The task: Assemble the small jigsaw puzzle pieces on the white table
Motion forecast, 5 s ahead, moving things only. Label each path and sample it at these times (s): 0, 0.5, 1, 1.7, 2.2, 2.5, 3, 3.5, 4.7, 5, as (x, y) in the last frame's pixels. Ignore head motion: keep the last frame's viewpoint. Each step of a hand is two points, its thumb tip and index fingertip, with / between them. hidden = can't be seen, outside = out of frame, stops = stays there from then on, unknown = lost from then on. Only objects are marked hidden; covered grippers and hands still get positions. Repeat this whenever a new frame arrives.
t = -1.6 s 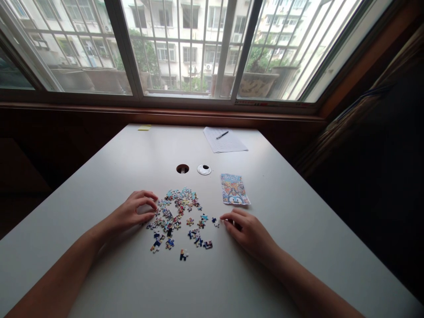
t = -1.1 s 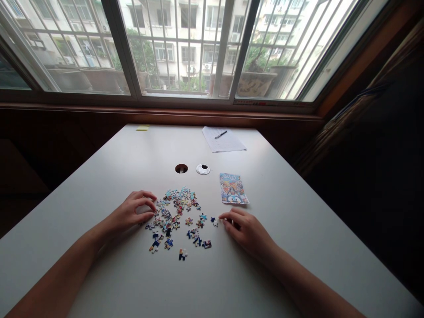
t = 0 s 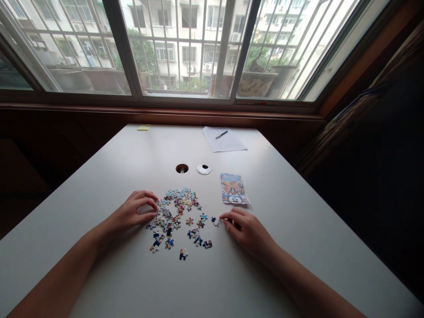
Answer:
left hand: (155, 214)/(156, 211) (157, 213)/(157, 211) (158, 213)/(157, 212) (161, 214)/(160, 208) (161, 213)/(161, 208) (160, 213)/(160, 208) (159, 213)/(159, 209) (160, 213)/(159, 209) (160, 206)/(158, 208) (165, 208)/(165, 211)

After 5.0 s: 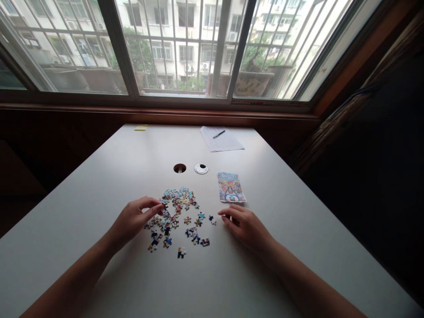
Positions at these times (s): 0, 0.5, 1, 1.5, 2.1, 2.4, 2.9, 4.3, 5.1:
small pinkish jigsaw piece: (164, 208) (176, 205) (165, 189) (168, 192) (173, 197) (175, 202) (185, 212) stops
left hand: (163, 207)/(162, 211) (175, 205)/(175, 211) (163, 189)/(162, 192) (166, 192)/(165, 195) (171, 196)/(170, 199) (174, 199)/(172, 203) (184, 210)/(181, 215) (184, 213)/(186, 209) (177, 215)/(186, 212)
right hand: (225, 217)/(219, 216) (216, 205)/(211, 206) (210, 193)/(207, 194) (204, 203)/(197, 200) (200, 213)/(189, 208) (197, 214)/(188, 209) (199, 208)/(193, 207) (195, 213)/(192, 207) (200, 211)/(193, 205)

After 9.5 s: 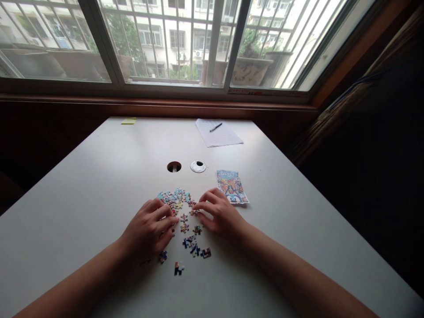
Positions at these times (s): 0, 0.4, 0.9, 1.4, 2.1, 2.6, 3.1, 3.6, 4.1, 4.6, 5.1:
right hand: (200, 214)/(192, 210) (203, 211)/(193, 208) (201, 211)/(199, 213) (201, 211)/(200, 213) (202, 211)/(201, 213) (203, 212)/(202, 214) (203, 212)/(202, 214) (203, 211)/(202, 213) (203, 208)/(200, 210) (199, 214)/(198, 214) (197, 215)/(196, 212)

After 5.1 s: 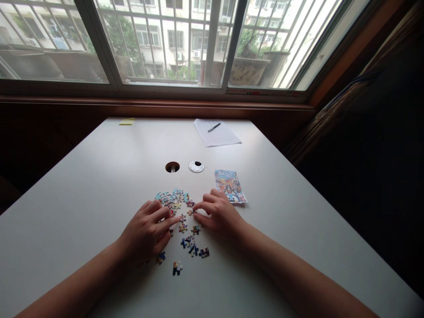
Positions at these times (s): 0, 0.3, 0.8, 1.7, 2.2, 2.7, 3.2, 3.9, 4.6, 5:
left hand: (168, 227)/(183, 219) (169, 228)/(183, 221) (172, 231)/(186, 223) (178, 231)/(189, 222) (178, 230)/(191, 221) (178, 230)/(191, 221) (178, 230)/(193, 220) (181, 231)/(193, 220) (178, 230)/(188, 222) (176, 228)/(186, 220)
right hand: (195, 215)/(194, 212) (195, 214)/(193, 212) (196, 213)/(194, 212) (193, 211)/(192, 209) (194, 212)/(194, 211) (194, 210)/(195, 210) (194, 213)/(195, 212) (197, 214)/(194, 216) (195, 221)/(193, 222) (200, 211)/(196, 212)

